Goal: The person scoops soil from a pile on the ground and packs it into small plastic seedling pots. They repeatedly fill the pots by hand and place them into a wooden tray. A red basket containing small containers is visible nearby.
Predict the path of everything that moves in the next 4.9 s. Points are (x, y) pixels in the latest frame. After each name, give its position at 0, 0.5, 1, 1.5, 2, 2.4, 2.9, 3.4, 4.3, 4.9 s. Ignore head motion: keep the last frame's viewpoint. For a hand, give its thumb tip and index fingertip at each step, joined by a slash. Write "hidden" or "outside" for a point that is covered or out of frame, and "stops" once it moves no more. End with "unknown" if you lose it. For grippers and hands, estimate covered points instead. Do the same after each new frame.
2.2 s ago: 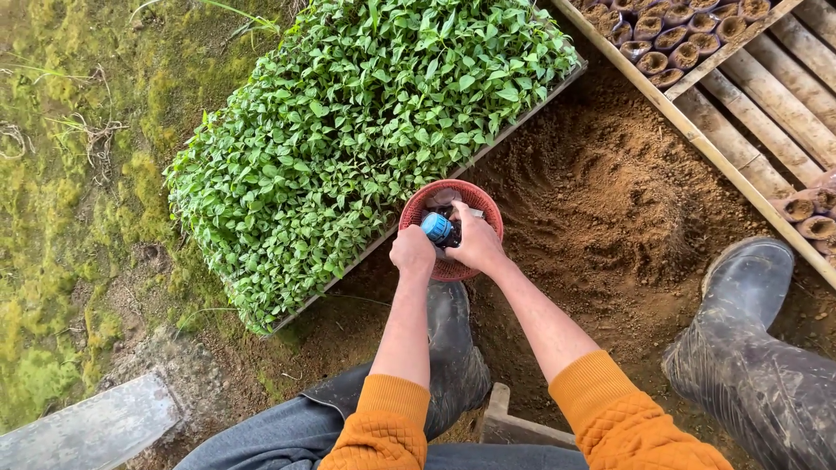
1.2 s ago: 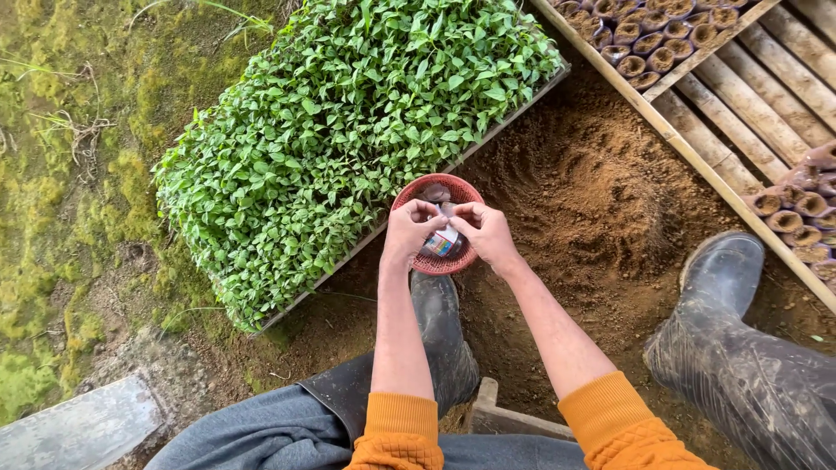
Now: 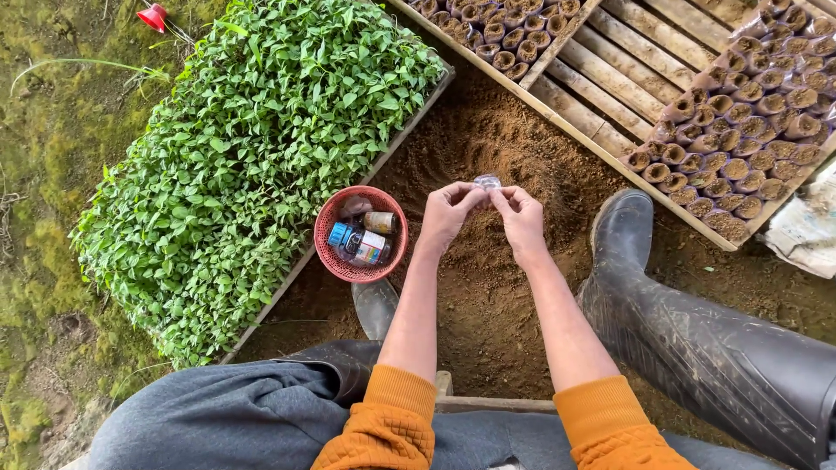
small clear plastic seedling bag: (487, 185) (493, 206) (506, 182) (492, 187) (483, 198) (475, 205) (471, 205) stops
left hand: (488, 190)/(485, 185) (493, 193)/(493, 198) (451, 164)/(478, 181) (483, 183)/(472, 176) (477, 190)/(466, 179) (474, 196)/(462, 183) (470, 192)/(465, 187) (466, 200)/(462, 187) stops
right hand: (488, 188)/(487, 192) (491, 193)/(490, 187) (518, 179)/(521, 177) (492, 192)/(499, 183) (483, 193)/(482, 194) (478, 200)/(476, 202) (476, 203)/(476, 204) stops

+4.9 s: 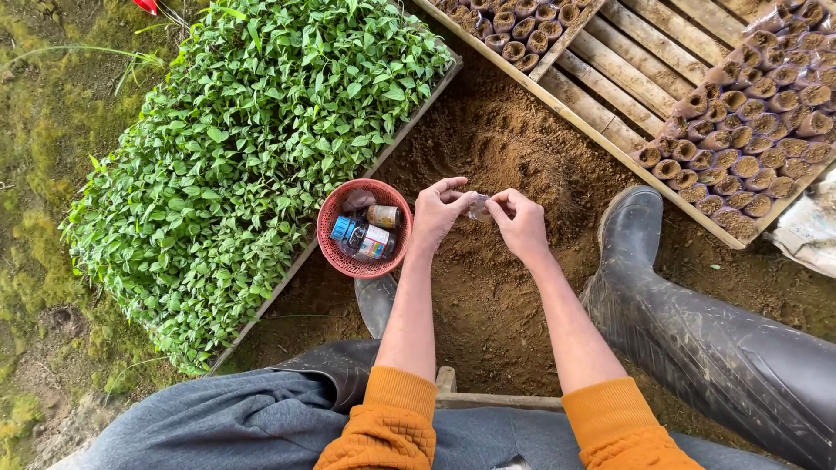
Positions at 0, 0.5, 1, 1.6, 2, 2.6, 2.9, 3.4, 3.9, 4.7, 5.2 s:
small clear plastic seedling bag: (479, 205) (482, 204) (482, 203) (481, 200) (480, 198) (486, 214) (473, 217) (467, 240) (488, 226) (452, 227) (456, 232)
left hand: (480, 196)/(470, 180) (479, 195)/(470, 181) (482, 194)/(478, 185) (477, 184)/(476, 174) (477, 186)/(473, 176) (487, 207)/(476, 185) (483, 227)/(482, 206) (489, 273)/(477, 262) (499, 257)/(502, 250) (468, 256)/(463, 249) (470, 256)/(466, 255)
right hand: (484, 202)/(485, 205) (488, 201)/(488, 204) (488, 200)/(488, 204) (488, 200)/(489, 203) (489, 198)/(488, 192) (474, 232)/(484, 188) (493, 217)/(494, 201) (490, 245)/(483, 232) (501, 223)/(497, 202) (484, 246)/(482, 235) (475, 245)/(477, 224)

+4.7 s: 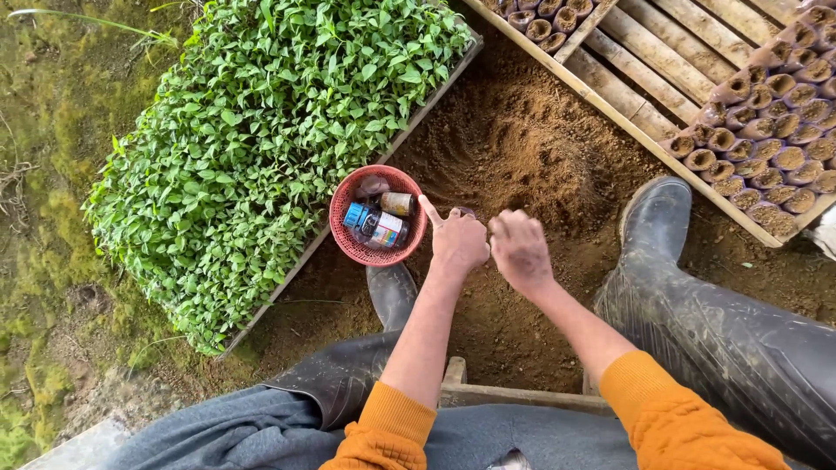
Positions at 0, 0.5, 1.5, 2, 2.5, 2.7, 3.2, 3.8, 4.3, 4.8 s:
small clear plastic seedling bag: (464, 215) (468, 221) (499, 208) (469, 216) (477, 223) (488, 223) (479, 212) (466, 215) (495, 217) (464, 197)
left hand: (479, 246)/(475, 238) (482, 246)/(478, 245) (513, 244)/(512, 236) (485, 244)/(480, 237) (496, 252)/(487, 243) (506, 255)/(499, 243) (496, 244)/(493, 236) (482, 240)/(479, 234) (509, 239)/(504, 236) (477, 223)/(484, 224)
right hand: (497, 236)/(495, 224) (487, 234)/(490, 213) (533, 205)/(529, 190) (498, 215)/(499, 205) (518, 230)/(503, 220) (521, 208)/(513, 203) (525, 259)/(532, 239) (493, 223)/(482, 212) (511, 212)/(502, 203) (461, 285)/(455, 263)

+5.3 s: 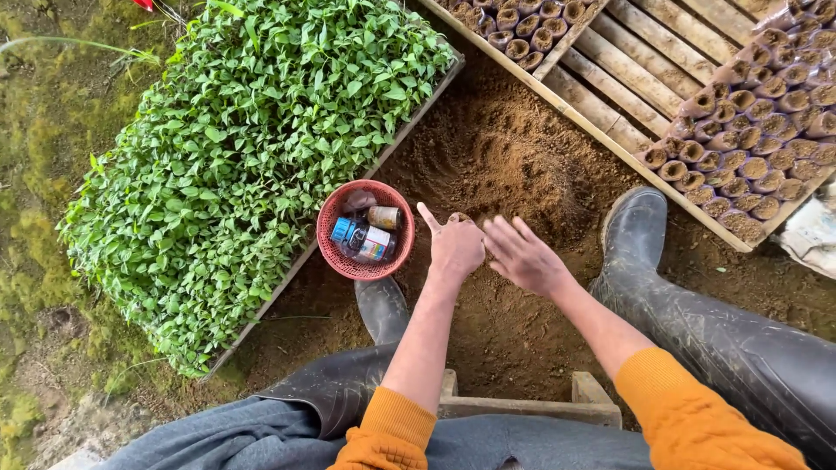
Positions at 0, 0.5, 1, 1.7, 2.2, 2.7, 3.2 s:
small clear plastic seedling bag: (460, 221) (459, 227) (467, 231) (481, 222) (466, 226) (481, 221) (473, 227)
left hand: (474, 244)/(473, 246) (478, 247)/(468, 245) (480, 254)/(475, 251) (494, 249)/(493, 243) (482, 254)/(479, 246) (493, 252)/(490, 240) (487, 250)/(480, 259)
right hand: (488, 265)/(481, 234) (496, 252)/(500, 226) (481, 227)/(467, 216) (528, 227)/(527, 214) (478, 231)/(467, 208) (491, 216)/(489, 210) (508, 228)/(488, 218)

